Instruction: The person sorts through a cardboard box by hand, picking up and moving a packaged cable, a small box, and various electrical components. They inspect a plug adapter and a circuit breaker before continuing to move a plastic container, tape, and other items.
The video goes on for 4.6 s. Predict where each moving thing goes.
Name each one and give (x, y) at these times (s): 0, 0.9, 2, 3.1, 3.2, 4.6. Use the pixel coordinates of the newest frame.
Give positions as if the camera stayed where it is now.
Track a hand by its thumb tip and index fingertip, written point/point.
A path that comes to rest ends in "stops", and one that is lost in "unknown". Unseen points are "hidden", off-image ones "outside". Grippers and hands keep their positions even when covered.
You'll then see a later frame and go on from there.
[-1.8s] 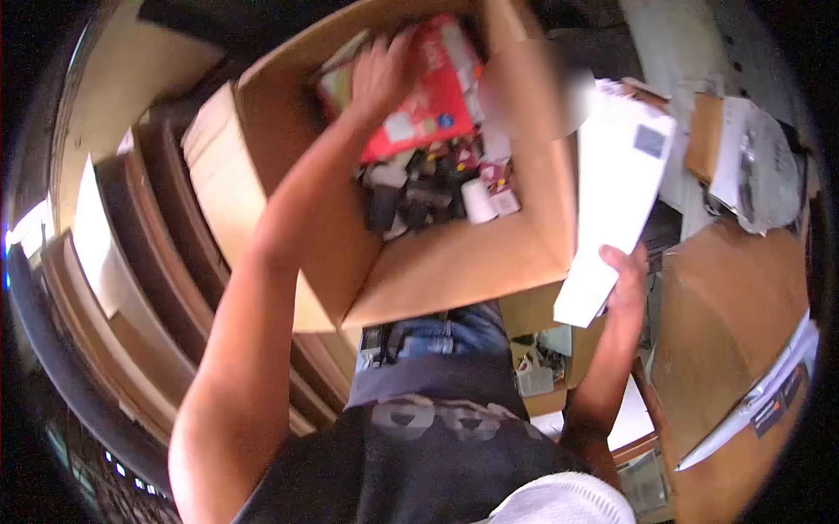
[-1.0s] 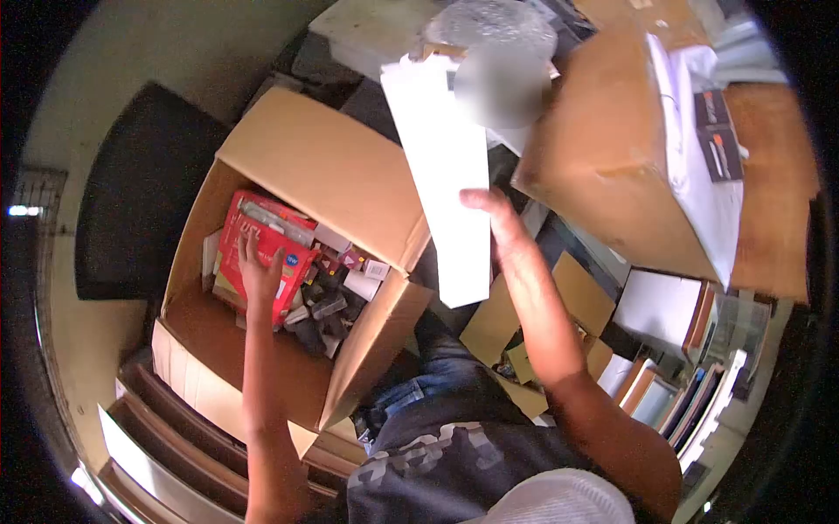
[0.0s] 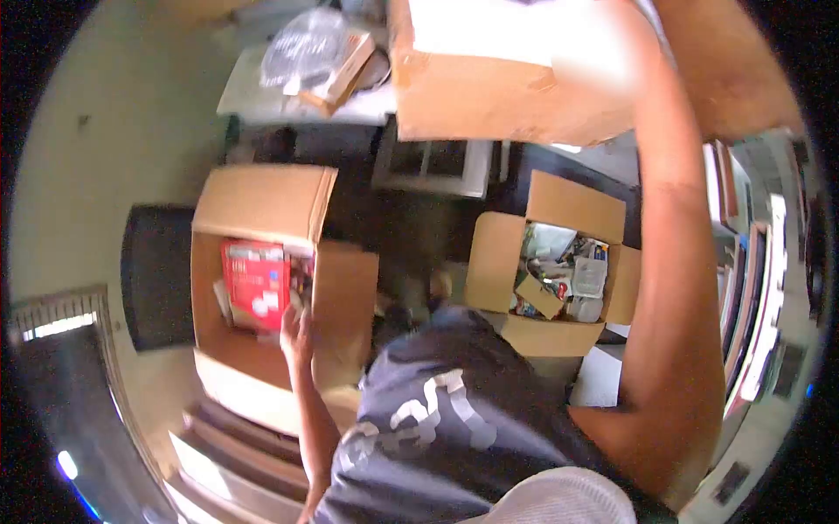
small brown cardboard box: (540, 296) (540, 296) (540, 296) (541, 282) (542, 281) (471, 269)
left hand: (307, 313)/(293, 305) (333, 312)/(322, 296) (358, 311)/(354, 292) (536, 290)/(556, 280) (537, 288)/(555, 277) (465, 283)/(457, 254)
right hand: outside (515, 346)/(521, 346) (543, 303)/(541, 304) (555, 320)/(549, 321) (560, 320)/(555, 320) (540, 248)/(538, 245)

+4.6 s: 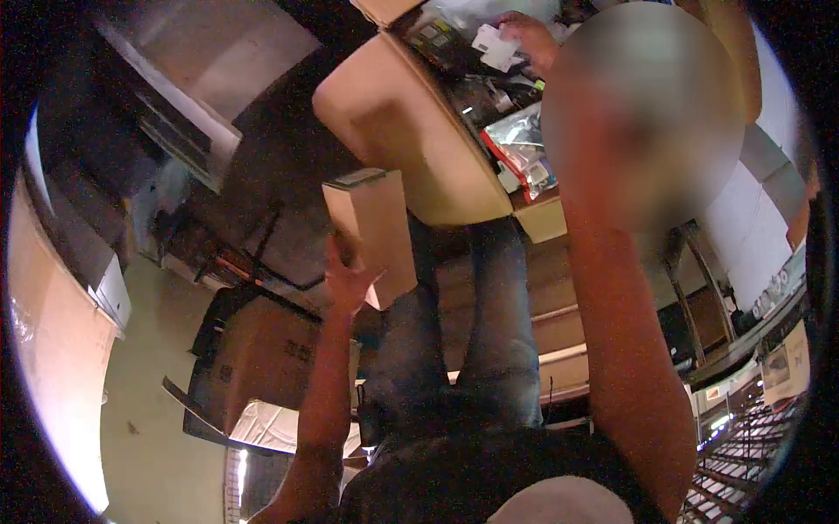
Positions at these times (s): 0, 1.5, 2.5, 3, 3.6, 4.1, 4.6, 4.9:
small brown cardboard box: (372, 236) (373, 391) (278, 436) (303, 383) (310, 375) stops
cable in red and clear bag: (527, 151) hidden hidden outside (277, 509) (286, 466) (287, 468) (264, 442)
white circuit breaker: (498, 47) hidden hidden hidden (281, 448) (303, 375) (256, 359) (256, 359)
left hand: (383, 267)/(335, 227) (386, 429)/(344, 387) (293, 447)/(271, 439) (323, 394)/(290, 390) (306, 506)/(275, 490) (295, 464)/(291, 458) (294, 462)/(293, 455) (268, 434)/(266, 428)
right hand: (502, 32)/(494, 24) (737, 262)/(737, 242) outside outside outside (279, 473)/(282, 463) (245, 464)/(233, 452) (259, 479)/(247, 471)

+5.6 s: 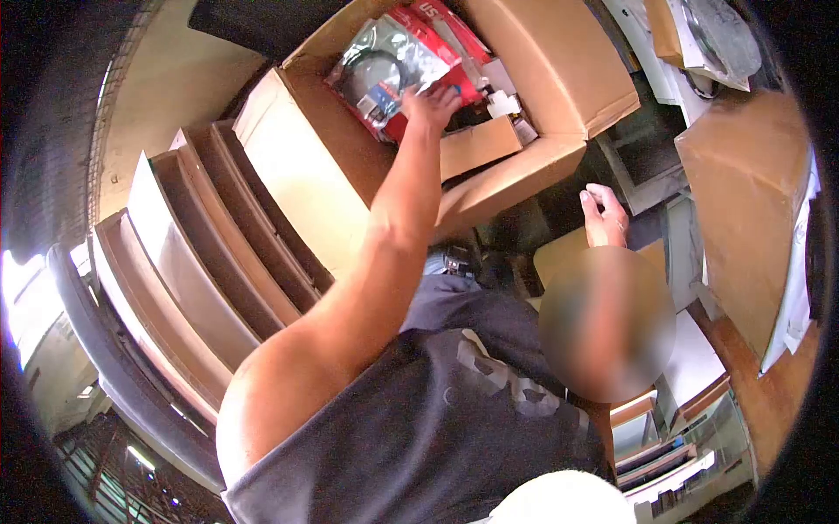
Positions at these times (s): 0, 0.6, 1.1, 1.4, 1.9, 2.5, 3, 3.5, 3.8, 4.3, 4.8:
cable in red and clear bag: (391, 72) (407, 58) (508, 96) stops
white circuit breaker with blue switches: hidden hidden hidden (564, 297) (564, 297) (563, 294) (559, 294) (563, 330) (554, 330) (557, 331) (577, 332)
dark socket strip with white wires: hidden hidden hidden (572, 285) (572, 285) (572, 285) (569, 295) (565, 299) (570, 301) (610, 283) (607, 262)
left hand: (413, 82)/(430, 78) (384, 71)/(407, 66) (435, 103)/(415, 87) (611, 133)/(601, 104) (608, 299)/(611, 292) (585, 288)/(586, 282) (584, 296)/(593, 292) (580, 304)/(586, 302) (586, 307)/(590, 306) (622, 292)/(623, 284) (620, 275)/(619, 266)
right hand: (587, 195)/(592, 188) (575, 229)/(581, 224) (577, 289)/(580, 288) (553, 322)/(551, 322) (565, 325)/(561, 327) (559, 295)/(568, 296) (553, 299)/(561, 298) (565, 330)/(558, 335) (555, 330)/(550, 333) (558, 335)/(556, 325) (577, 334)/(576, 327)

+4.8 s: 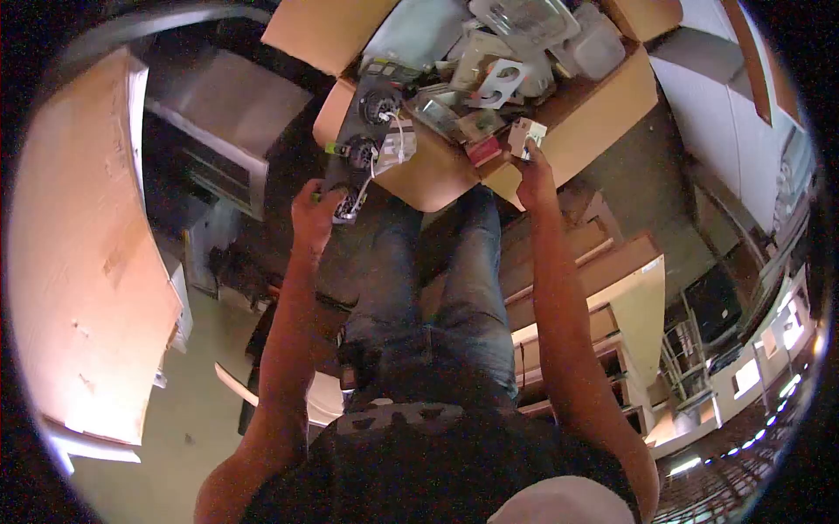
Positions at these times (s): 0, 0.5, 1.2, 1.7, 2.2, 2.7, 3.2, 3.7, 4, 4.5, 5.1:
white circuit breaker with blue switches: (527, 138) (454, 168) (506, 201) (525, 247) (539, 286) (537, 261) (506, 233) (310, 317) (390, 169) (351, 111) (367, 92)
dark socket strip with white wires: (363, 147) (238, 326) hidden hidden hidden hidden hidden hidden hidden hidden hidden
clear plastic container: (524, 18) (524, 18) (524, 18) (524, 18) (524, 18) (524, 18) (524, 18) (524, 18) (524, 18) (524, 18) outside
flat white plastic package: (416, 33) (416, 33) (416, 33) (416, 33) (416, 33) (416, 33) (416, 33) (416, 33) (416, 33) (416, 33) (403, 20)
left hand: (341, 189)/(335, 186) (248, 409)/(239, 401) unknown
right hand: (528, 145)/(518, 136) (451, 178)/(451, 170) (502, 209)/(502, 189) unknown

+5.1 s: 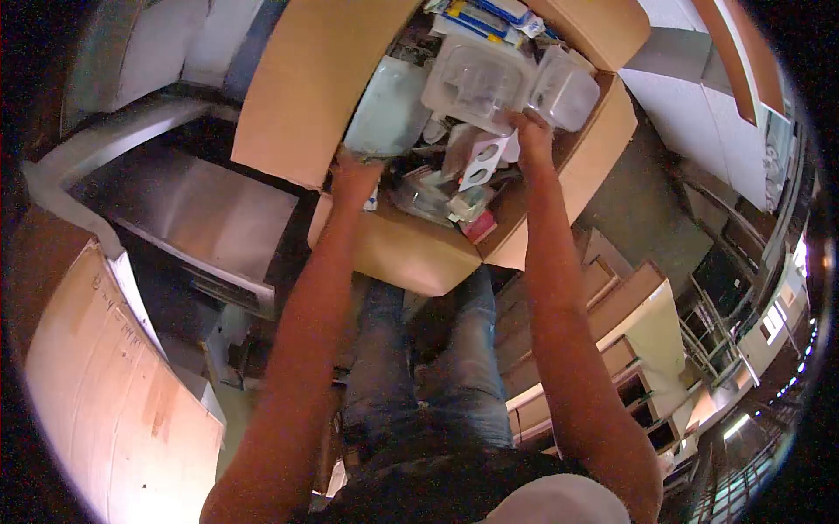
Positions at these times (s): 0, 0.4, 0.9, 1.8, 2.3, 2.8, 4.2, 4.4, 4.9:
white circuit breaker with blue switches: (371, 199) (375, 206) (373, 207) (370, 210) (522, 164) hidden (398, 242) (386, 255) (407, 275)
clear plastic container: (477, 84) (582, 47) (554, 38) stops
white plug adapter with yellow label: hidden hidden hidden (488, 142) (553, 152) (558, 143) (532, 135) stops
flat white plastic package: (389, 110) (401, 120) (408, 123) (383, 116) (384, 134) stops
left hand: (378, 165)/(343, 145) (383, 167)/(360, 152) (395, 172)/(382, 171) (366, 171)/(358, 176) (505, 155)/(501, 149) (425, 156)/(409, 143) (390, 232)/(404, 217) (372, 241)/(390, 225) (406, 262)/(409, 247)
right hand: (513, 112)/(512, 112) (603, 99)/(604, 86) (523, 93)/(539, 86) (481, 165)/(500, 144) (575, 154)/(568, 153) (578, 147)/(573, 147) (470, 232)/(476, 220) (464, 211)/(468, 189) (452, 208)/(472, 182)

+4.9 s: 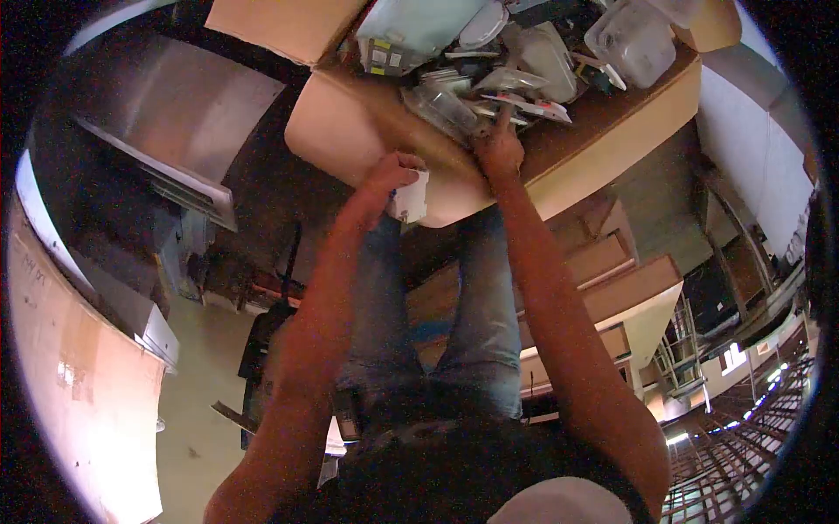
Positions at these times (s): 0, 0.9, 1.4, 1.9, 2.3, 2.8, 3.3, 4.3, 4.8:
white circuit breaker with blue switches: (409, 196) (391, 256) (382, 235) (384, 254) (374, 262) (383, 271) (380, 268) (374, 264) (372, 261)
white circuit breaker: hidden (409, 229) (396, 207) (394, 215) (381, 220) (391, 233) (387, 230) (377, 224) (376, 220)
small pink box: (490, 145) (472, 123) (486, 136) (437, 245) (440, 257) (446, 256) (441, 251) (431, 243) (428, 239)
flat white plastic package: (413, 26) (413, 26) (413, 26) (413, 26) (413, 26) (435, 7) outside outside outside
left hand: (413, 178)/(418, 160) (400, 229)/(411, 229) (394, 205)/(401, 201) (369, 196)/(416, 199) (344, 192)/(386, 178) (361, 212)/(389, 209) unknown
right hand: (477, 128)/(508, 104) (480, 134)/(486, 133) (483, 127)/(503, 128) (456, 220)/(446, 222) (457, 162)/(462, 144) (412, 22)/(397, 11) (393, 9)/outside outside unknown

